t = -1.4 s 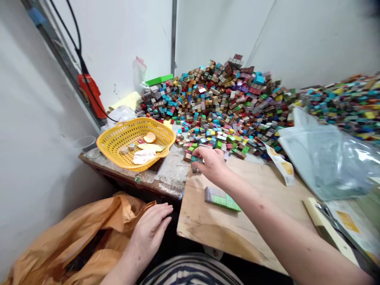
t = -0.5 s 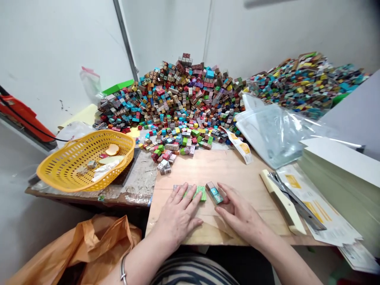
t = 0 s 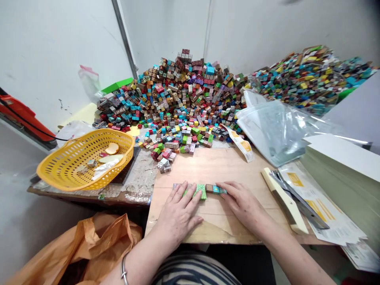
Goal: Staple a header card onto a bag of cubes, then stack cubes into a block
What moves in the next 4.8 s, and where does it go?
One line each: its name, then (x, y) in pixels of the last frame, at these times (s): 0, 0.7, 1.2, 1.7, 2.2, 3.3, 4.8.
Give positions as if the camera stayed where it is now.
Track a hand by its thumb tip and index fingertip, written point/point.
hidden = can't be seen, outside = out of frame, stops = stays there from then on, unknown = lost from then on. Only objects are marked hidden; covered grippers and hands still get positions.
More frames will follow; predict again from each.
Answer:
grey patterned cube piece: (163, 165) (163, 165) (165, 163) (190, 162) (196, 161) (222, 201) (213, 194)
left hand: (202, 219)/(202, 192) (204, 221)/(201, 190) (204, 221)/(200, 193) (202, 219)/(200, 191) (202, 218)/(201, 191) (202, 217)/(202, 191) (214, 222)/(212, 189)
right hand: (224, 193)/(216, 185) (181, 176)/(180, 167) (164, 166)/(166, 156) (191, 166)/(187, 157) (191, 166)/(194, 163) (224, 205)/(222, 195) (227, 194)/(220, 180)

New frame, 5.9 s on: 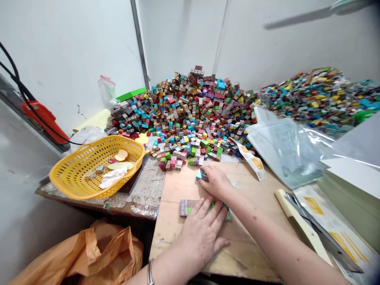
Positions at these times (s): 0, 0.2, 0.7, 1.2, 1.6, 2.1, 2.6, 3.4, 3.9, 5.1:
teal, white and dark cube piece: (202, 175) (233, 191) (237, 212) (237, 211) stops
left hand: (233, 244)/(228, 207) (231, 242)/(228, 209) (231, 242)/(228, 210) (231, 243)/(228, 209) (229, 241)/(228, 207) (163, 238)/(166, 219) (159, 268)/(161, 269) (163, 258)/(165, 249) unknown
right hand: (202, 177)/(200, 171) (229, 193)/(227, 177) (238, 221)/(235, 201) (241, 218)/(233, 203) (241, 221)/(238, 198) (256, 244)/(242, 216) (256, 245)/(233, 215) (260, 246)/(233, 213) (239, 234)/(216, 210) (209, 228)/(191, 209)

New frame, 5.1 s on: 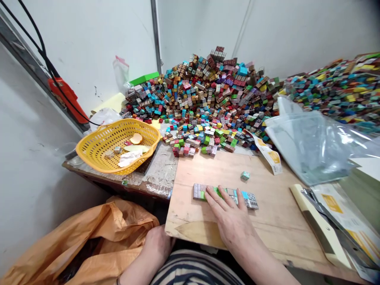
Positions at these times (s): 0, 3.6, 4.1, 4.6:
right hand: (221, 211)/(203, 193) (249, 211)/(257, 187) (208, 217)/(204, 194) (206, 208)/(201, 187)

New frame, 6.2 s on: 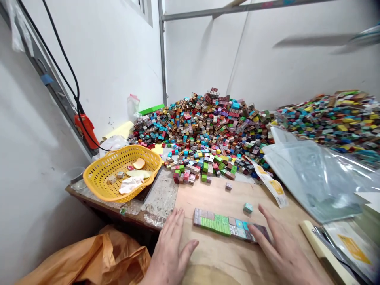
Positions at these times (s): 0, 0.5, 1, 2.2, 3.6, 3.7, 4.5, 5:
orange cube strip: hidden hidden hidden hidden hidden hidden (201, 201) (204, 221)
red and white cube cluster: (191, 177) (191, 177) (191, 177) (188, 182) (191, 188) stops
right hand: (253, 228)/(257, 206) (193, 169)/(196, 166) (193, 169)/(195, 169) (188, 189)/(183, 175) (196, 178)/(187, 176) (196, 179)/(187, 176) (208, 206)/(193, 194) (223, 229)/(201, 207)

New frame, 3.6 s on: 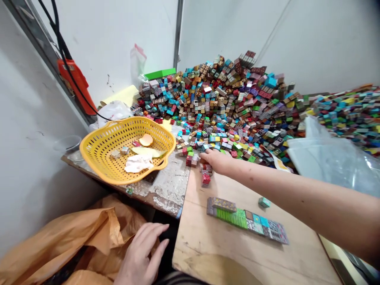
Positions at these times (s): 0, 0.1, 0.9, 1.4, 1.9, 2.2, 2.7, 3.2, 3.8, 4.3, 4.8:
single pale teal cube: (264, 203) (264, 203) (264, 203) (264, 203) (266, 203) (251, 210) (256, 216) stops
orange cube strip: hidden hidden (226, 195) (224, 213) (241, 219) stops
green cube strip: hidden hidden hidden hidden hidden hidden hidden hidden (225, 155) (263, 201) (256, 225)
left hand: (164, 241)/(169, 228) (165, 242)/(169, 228) (176, 240)/(182, 228) (203, 238)/(211, 226) (232, 227)/(238, 196) (234, 223)/(236, 201) (233, 227)/(240, 199) (237, 235)/(243, 205) (241, 238)/(242, 206) (237, 223)/(242, 205) (234, 221)/(242, 205)
right hand: (212, 164)/(200, 159) (211, 165)/(200, 159) (234, 201)/(216, 185) (244, 224)/(221, 198) (268, 204)/(264, 200) (253, 211)/(247, 204) (257, 222)/(245, 204) (252, 206)/(243, 196) (223, 153)/(230, 143) (258, 203)/(252, 190) (256, 230)/(253, 203)

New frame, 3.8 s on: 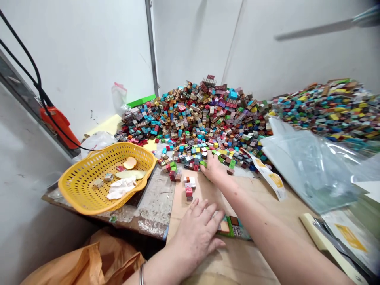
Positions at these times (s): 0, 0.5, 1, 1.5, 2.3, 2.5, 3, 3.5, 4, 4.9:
green cube strip: (205, 165) (237, 204) (239, 230) stops
left hand: (227, 248)/(223, 213) (221, 233)/(224, 212) (219, 231)/(224, 213) (228, 239)/(232, 216) (226, 239)/(232, 216) (226, 240)/(233, 218) (230, 243)/(236, 219) (230, 244)/(235, 218) (228, 241)/(234, 219) (227, 240)/(235, 219)
right hand: (202, 163)/(208, 153) (234, 207)/(229, 194) (240, 237)/(233, 208) (244, 239)/(236, 211) (269, 253)/(279, 232) (270, 254)/(274, 235) (246, 197)/(242, 187) (220, 168)/(224, 165) (234, 171)/(233, 169) (261, 239)/(258, 217)

